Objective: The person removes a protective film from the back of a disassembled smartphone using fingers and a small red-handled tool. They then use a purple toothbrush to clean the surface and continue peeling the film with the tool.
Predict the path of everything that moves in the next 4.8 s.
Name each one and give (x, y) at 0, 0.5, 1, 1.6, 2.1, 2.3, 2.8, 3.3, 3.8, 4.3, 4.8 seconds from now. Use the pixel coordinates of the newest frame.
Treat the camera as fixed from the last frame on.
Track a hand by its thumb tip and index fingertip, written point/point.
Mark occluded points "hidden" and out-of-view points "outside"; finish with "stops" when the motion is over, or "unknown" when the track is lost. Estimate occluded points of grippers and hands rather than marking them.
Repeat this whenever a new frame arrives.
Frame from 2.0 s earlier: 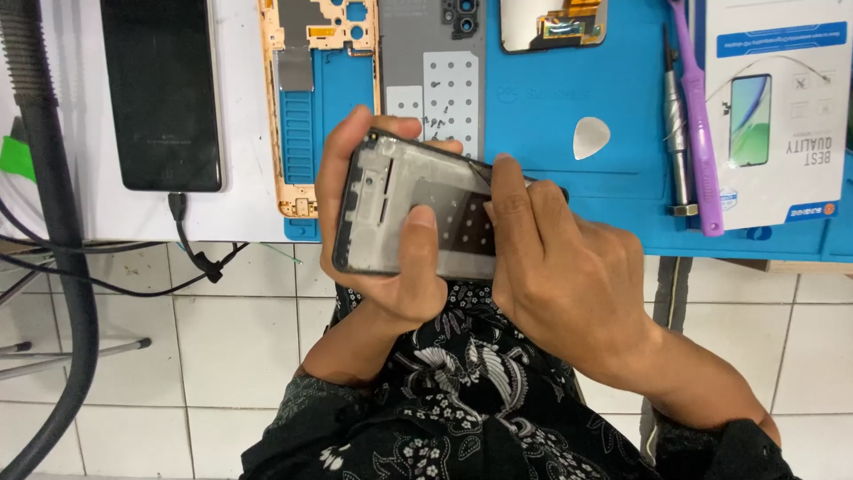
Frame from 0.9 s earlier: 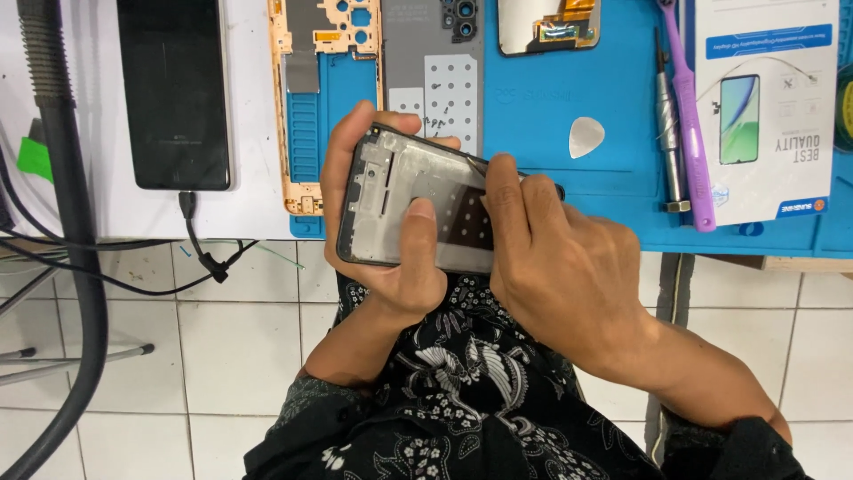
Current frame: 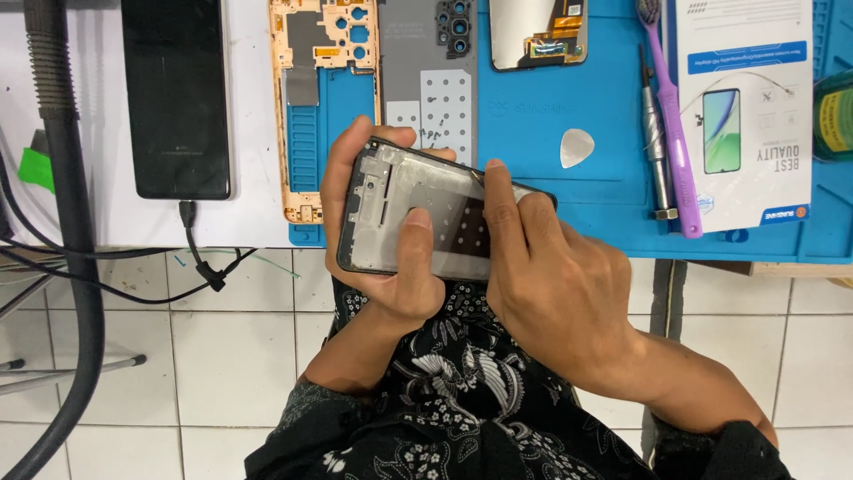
small red-handled screwdriver: (481, 184) (480, 183) (479, 184) (479, 184) (480, 183) (466, 188) (456, 189) (465, 180) (461, 185) (453, 186) (440, 181)
left hand: (415, 213)/(364, 131) (410, 211)/(360, 131) (413, 213)/(363, 132) (414, 212)/(364, 131) (412, 213)/(364, 133) (411, 215)/(363, 135) (407, 216)/(364, 135) (412, 216)/(365, 135) (411, 215)/(365, 136) (411, 220)/(367, 137) (400, 226)/(361, 135)
right hand: (526, 220)/(494, 166) (528, 214)/(496, 167) (505, 206)/(494, 167) (489, 199)/(498, 172) (505, 213)/(494, 168) (464, 196)/(493, 176) (458, 194)/(481, 169) (511, 200)/(489, 167) (463, 191)/(482, 165) (451, 191)/(482, 195) (455, 204)/(465, 161)

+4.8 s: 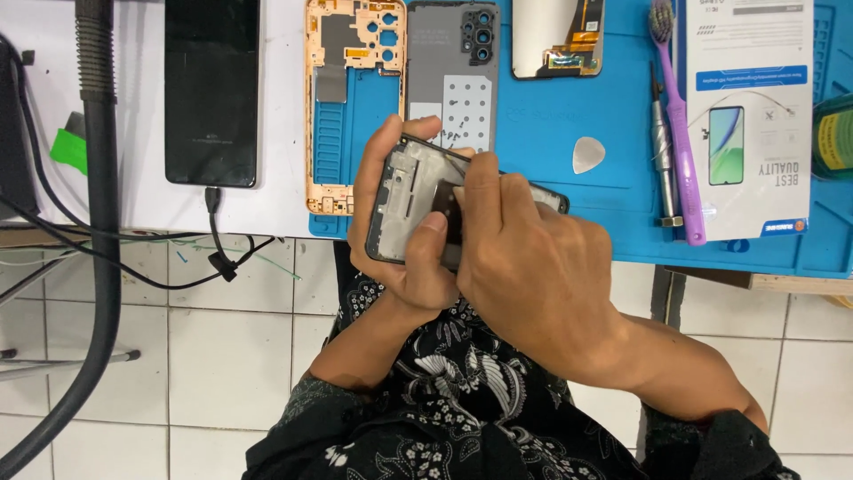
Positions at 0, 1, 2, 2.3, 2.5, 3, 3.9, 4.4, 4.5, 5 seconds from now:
smartphone chassis with silver plate and black rim: (460, 220) (455, 221) (461, 220) (455, 221) (452, 221) (451, 221) (453, 221) (447, 215) (445, 215) (441, 211)
small red-handled screwdriver: (462, 175) (459, 170) (460, 170) (457, 170) (453, 172) (450, 171) (448, 169) stops
right hand: (476, 197)/(487, 157) (469, 208)/(473, 151) (491, 194)/(468, 153) (486, 214)/(468, 151) (471, 213)/(466, 152) (462, 211)/(466, 151) (477, 213)/(466, 149) (462, 206)/(465, 152) (454, 199)/(464, 156) (447, 210)/(460, 153)

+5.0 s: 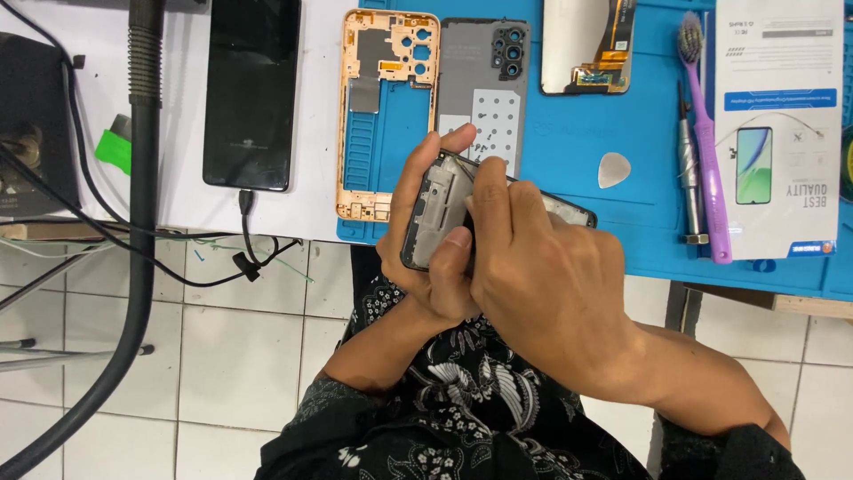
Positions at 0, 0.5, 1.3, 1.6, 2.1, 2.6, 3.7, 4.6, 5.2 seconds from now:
smartphone chassis with silver plate and black rim: (472, 221) (472, 221) (474, 223) (471, 222) (470, 218) (477, 225) (534, 227) (524, 208) (532, 215)
small red-handled screwdriver: (472, 180) (472, 178) (471, 174) (470, 176) (467, 172) (469, 168) (718, 242) (562, 205) (552, 195)
left hand: (449, 225)/(433, 142) (451, 224)/(434, 141) (454, 228)/(430, 141) (453, 226)/(434, 141) (456, 227)/(437, 138) (459, 230)/(437, 141) (480, 209)/(476, 103) (478, 205)/(451, 121) (486, 209)/(453, 126)
right hand: (476, 220)/(490, 165) (480, 220)/(491, 160) (481, 218)/(488, 164) (490, 205)/(489, 171) (501, 207)/(488, 165) (476, 176)/(486, 161) (690, 216)/(703, 186) (566, 230)/(569, 181) (564, 220)/(569, 179)

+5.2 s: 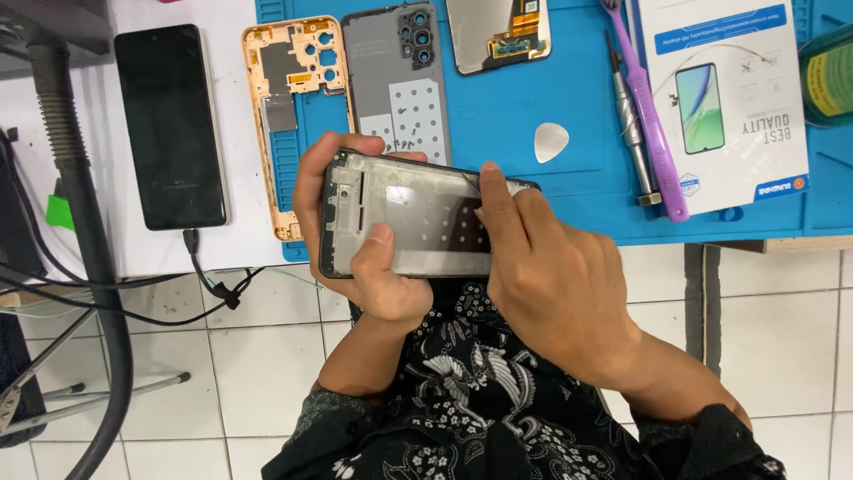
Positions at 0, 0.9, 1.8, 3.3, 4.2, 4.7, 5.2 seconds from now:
smartphone chassis with silver plate and black rim: (433, 221) (427, 218) (428, 219) (420, 225) (408, 227) (404, 231) (387, 231)
small red-handled screwdriver: (477, 187) (469, 186) (464, 184) (435, 186) (419, 182) (418, 182) (405, 174)
right hand: (495, 210)/(489, 168) (471, 201)/(486, 168) (452, 196)/(493, 191) (405, 188)/(471, 215) (398, 190)/(440, 168) (406, 191)/(454, 212) (384, 185)/(450, 213)

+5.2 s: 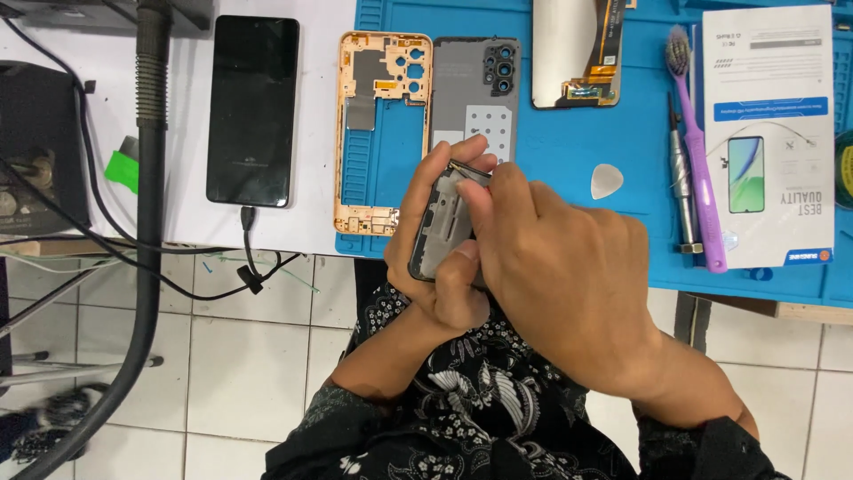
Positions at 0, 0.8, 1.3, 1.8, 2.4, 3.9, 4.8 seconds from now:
smartphone chassis with silver plate and black rim: (472, 233) (512, 230) (503, 229) (504, 229) (510, 229) (493, 237) (522, 228)
small red-handled screwdriver: (484, 185) (562, 230) (554, 223) (534, 170) (570, 226) (501, 206) (563, 198)
left hand: (461, 240)/(446, 154) (471, 231)/(440, 147) (467, 234)/(445, 148) (469, 231)/(445, 147) (473, 232)/(446, 148) (467, 237)/(432, 150) (479, 221)/(447, 139)
right hand: (463, 192)/(518, 228) (566, 242)/(563, 197) (553, 235)/(559, 193) (525, 180)/(545, 162) (575, 236)/(572, 194) (494, 216)/(509, 175) (605, 234)/(572, 196)

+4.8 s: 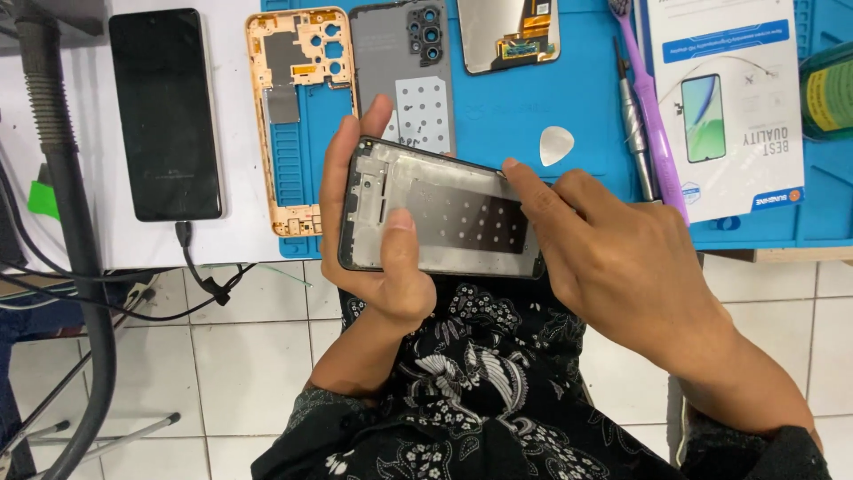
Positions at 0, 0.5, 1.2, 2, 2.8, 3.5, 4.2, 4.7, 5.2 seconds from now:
smartphone chassis with silver plate and black rim: (446, 216) (446, 214) (443, 211) (441, 212) (442, 219) (438, 218) (430, 225) (441, 222) (428, 223)
small red-handled screwdriver: (504, 172) (491, 167) (488, 166) (459, 159) (430, 154) (436, 151) (393, 146) (506, 171) (540, 169)
right hand: (553, 205)/(511, 169) (543, 202)/(507, 164) (512, 194)/(517, 171) (481, 180)/(520, 192) (482, 170)/(490, 184) (488, 178)/(500, 187) (437, 173)/(430, 150) (541, 187)/(563, 209) (483, 190)/(484, 142)

